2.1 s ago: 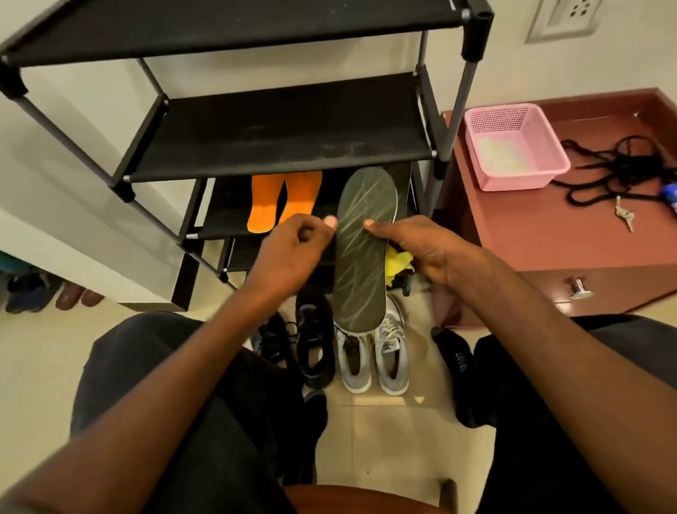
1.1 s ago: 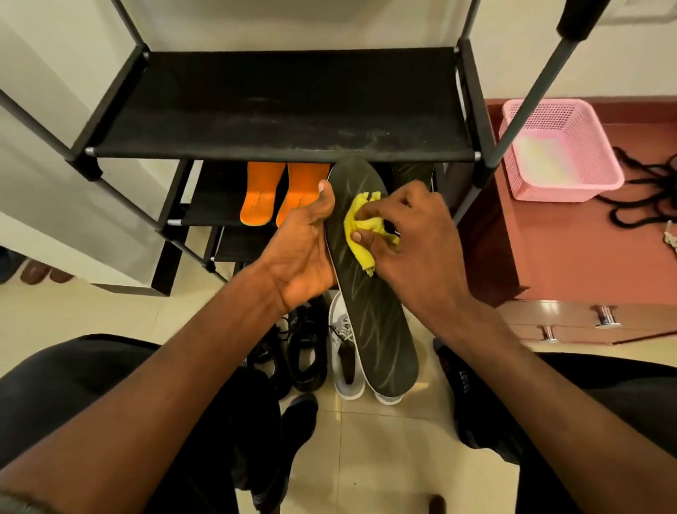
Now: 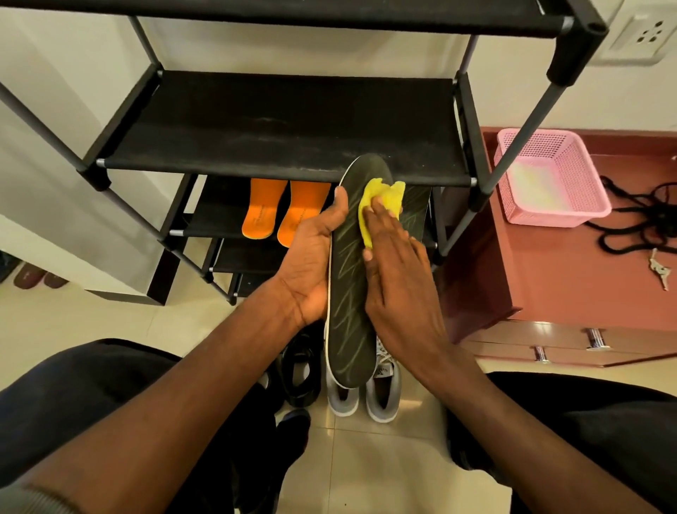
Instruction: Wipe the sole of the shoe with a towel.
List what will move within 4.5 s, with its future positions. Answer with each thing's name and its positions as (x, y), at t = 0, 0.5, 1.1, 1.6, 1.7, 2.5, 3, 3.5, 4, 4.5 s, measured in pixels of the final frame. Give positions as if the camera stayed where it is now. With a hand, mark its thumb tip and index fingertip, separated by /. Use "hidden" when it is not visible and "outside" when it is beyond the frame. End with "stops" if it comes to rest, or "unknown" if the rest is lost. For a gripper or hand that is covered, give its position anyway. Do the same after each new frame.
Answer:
dark insole with chalk marks: (351, 271) (329, 273) (351, 287) (361, 290) (362, 292) (350, 300) (349, 300) (362, 311) (348, 311) (345, 313)
small yellow cloth: (381, 201) (344, 220) (370, 213) (397, 252) (401, 254) (371, 217) (407, 211) (395, 225) (385, 232) (396, 246)
left hand: (343, 192)/(386, 208) (316, 186)/(357, 193) (333, 191)/(382, 209) (388, 236)/(390, 225) (386, 239)/(390, 226) (350, 193)/(404, 219) (350, 195)/(397, 224) (373, 208)/(392, 215) (377, 233)/(382, 217) (375, 238)/(379, 232)
right hand: (370, 251)/(373, 205) (335, 263)/(332, 223) (370, 232)/(366, 216) (393, 225)/(389, 218) (395, 230)/(395, 219) (370, 237)/(364, 221) (417, 205)/(414, 190) (404, 221)/(412, 202) (393, 224)/(396, 213) (419, 232)/(404, 234)

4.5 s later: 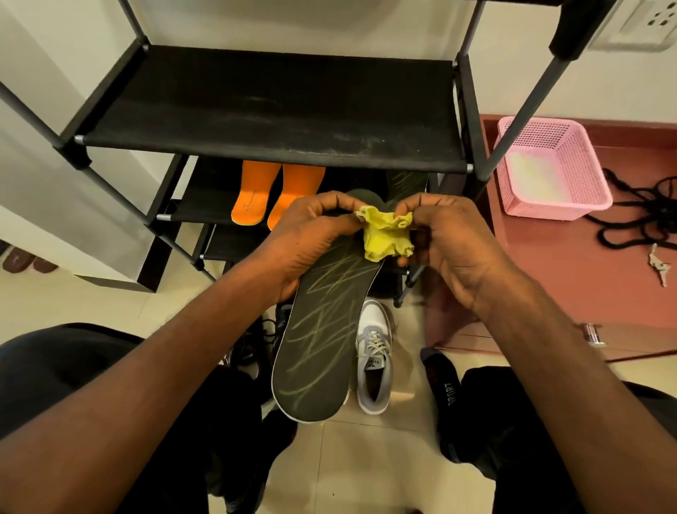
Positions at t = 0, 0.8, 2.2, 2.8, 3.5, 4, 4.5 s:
dark insole with chalk marks: (330, 302) (339, 300) (343, 307) (321, 307) (323, 302) (335, 307) (354, 310)
small yellow cloth: (386, 233) (375, 220) (398, 215) (342, 238) (379, 218) (387, 211) (396, 205)
left hand: (364, 225)/(368, 218) (358, 206)/(361, 218) (370, 230)/(380, 218) (346, 200)/(377, 225) (343, 202)/(372, 216) (356, 201)/(385, 200) (372, 214)/(394, 197)
right hand: (410, 220)/(393, 220) (401, 200)/(389, 190) (386, 221)/(392, 199) (344, 246)/(340, 225) (381, 220)/(374, 206) (384, 212)/(377, 196) (394, 198)/(397, 187)

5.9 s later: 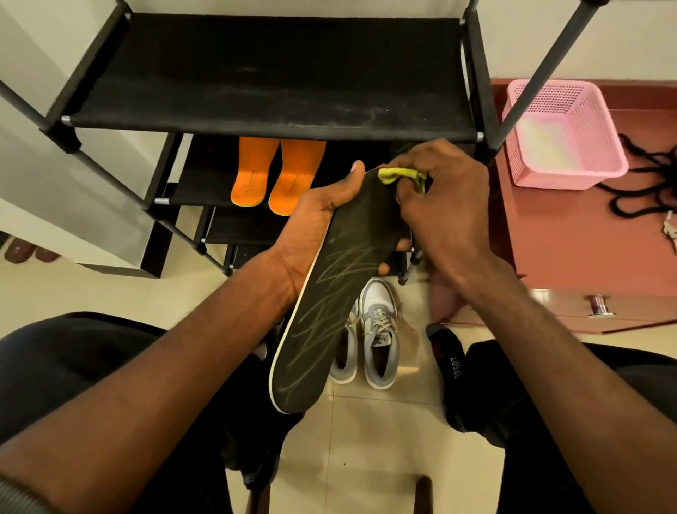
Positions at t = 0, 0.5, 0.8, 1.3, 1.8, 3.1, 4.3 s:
small yellow cloth: (400, 176) (343, 227) (378, 199) (349, 213) (342, 212) (368, 210) (400, 178)
left hand: (363, 173)/(406, 185) (335, 164)/(375, 188) (346, 167)/(390, 192) (344, 166)/(377, 194) (328, 159)/(382, 183) (325, 157)/(373, 184) (346, 169)/(367, 157)
right hand: (402, 179)/(390, 160) (345, 230)/(334, 217) (375, 198)/(366, 183) (349, 214)/(338, 199) (341, 214)/(333, 197) (359, 212)/(355, 197) (407, 166)/(404, 154)

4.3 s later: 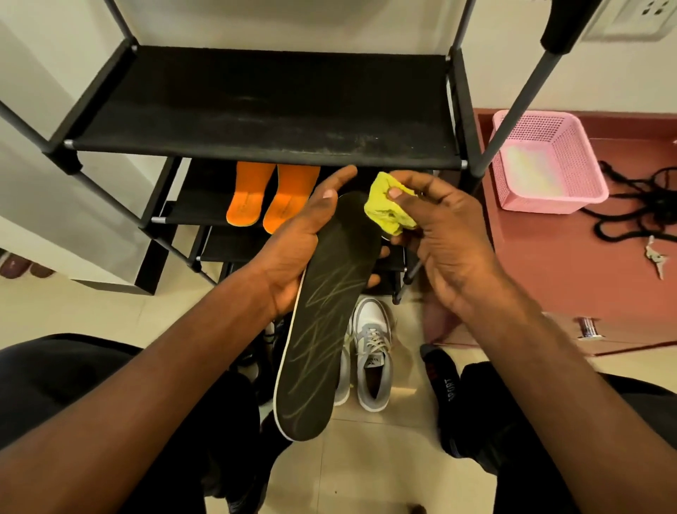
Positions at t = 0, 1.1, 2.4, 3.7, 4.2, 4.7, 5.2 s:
dark insole with chalk marks: (327, 311) (315, 293) (304, 312) (318, 292) (343, 298) (346, 283) (323, 293)
small yellow cloth: (387, 203) (410, 194) (338, 222) (353, 249) (415, 201) (428, 182) (350, 222)
left hand: (335, 195)/(356, 183) (338, 190)/(359, 180) (333, 201)/(375, 213) (324, 187)/(353, 202) (369, 191)/(385, 171) (355, 166)/(382, 164) (323, 179)/(375, 199)
right hand: (393, 193)/(391, 181) (395, 188)/(406, 177) (356, 231)/(342, 214) (353, 251)/(347, 231) (421, 206)/(418, 188) (428, 187)/(431, 165) (367, 219)/(351, 205)

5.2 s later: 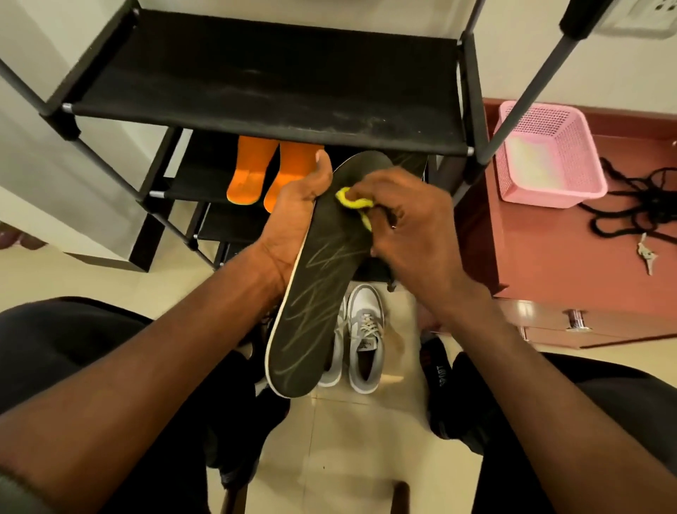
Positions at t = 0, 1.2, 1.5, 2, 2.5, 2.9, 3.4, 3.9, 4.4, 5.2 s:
dark insole with chalk marks: (325, 271) (308, 275) (320, 276) (328, 273) (315, 270) (328, 282) (333, 273) (341, 271) (321, 271) (330, 241)
small yellow cloth: (354, 201) (360, 193) (347, 205) (417, 175) (340, 223) (381, 185) (397, 180) (426, 168) (334, 213) (396, 163)
left hand: (330, 156)/(381, 179) (332, 175)/(343, 186) (334, 169)/(378, 193) (348, 167)/(378, 192) (329, 157)/(370, 188) (341, 165)/(384, 194) (336, 161)/(389, 190) (336, 159)/(388, 191) (332, 163)/(379, 195) (355, 185)/(378, 195)
right hand: (372, 199)/(357, 185) (369, 199)/(360, 179) (351, 215)/(339, 195) (414, 175)/(414, 158) (339, 220)/(336, 202) (380, 196)/(376, 176) (395, 182)/(398, 161) (420, 169)/(422, 150) (340, 221)/(333, 202) (400, 168)/(391, 148)

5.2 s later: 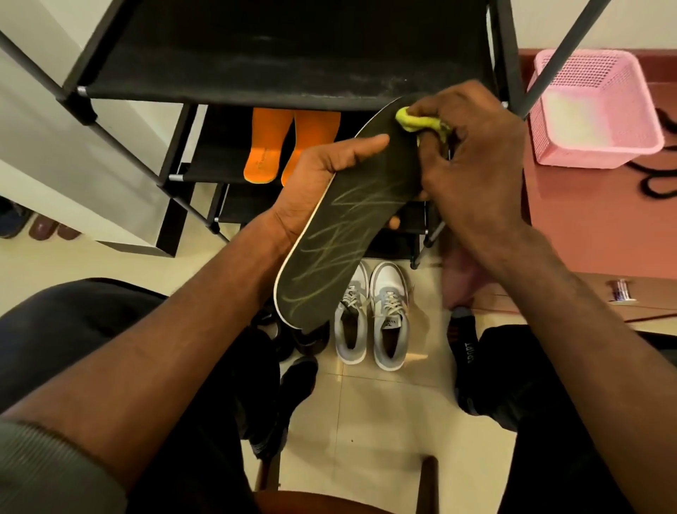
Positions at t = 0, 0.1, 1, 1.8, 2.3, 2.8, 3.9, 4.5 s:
dark insole with chalk marks: (351, 212) (350, 211) (351, 196) (351, 199) (358, 212) (362, 226) (367, 231) (372, 222)
small yellow cloth: (421, 123) (425, 124) (394, 146) (384, 162) (400, 122) (406, 136) (416, 120) (474, 109)
left hand: (377, 150)/(402, 159) (368, 136)/(400, 150) (333, 111)/(383, 119) (326, 115)/(368, 126) (351, 134)/(390, 152) (350, 144)/(386, 155) (367, 130)/(424, 157) (388, 118)/(424, 153)
right hand: (426, 128)/(415, 107) (430, 129)/(420, 106) (409, 152)/(396, 133) (397, 166)/(384, 149) (415, 125)/(404, 107) (417, 143)/(407, 126) (414, 131)/(415, 105) (472, 115)/(468, 93)

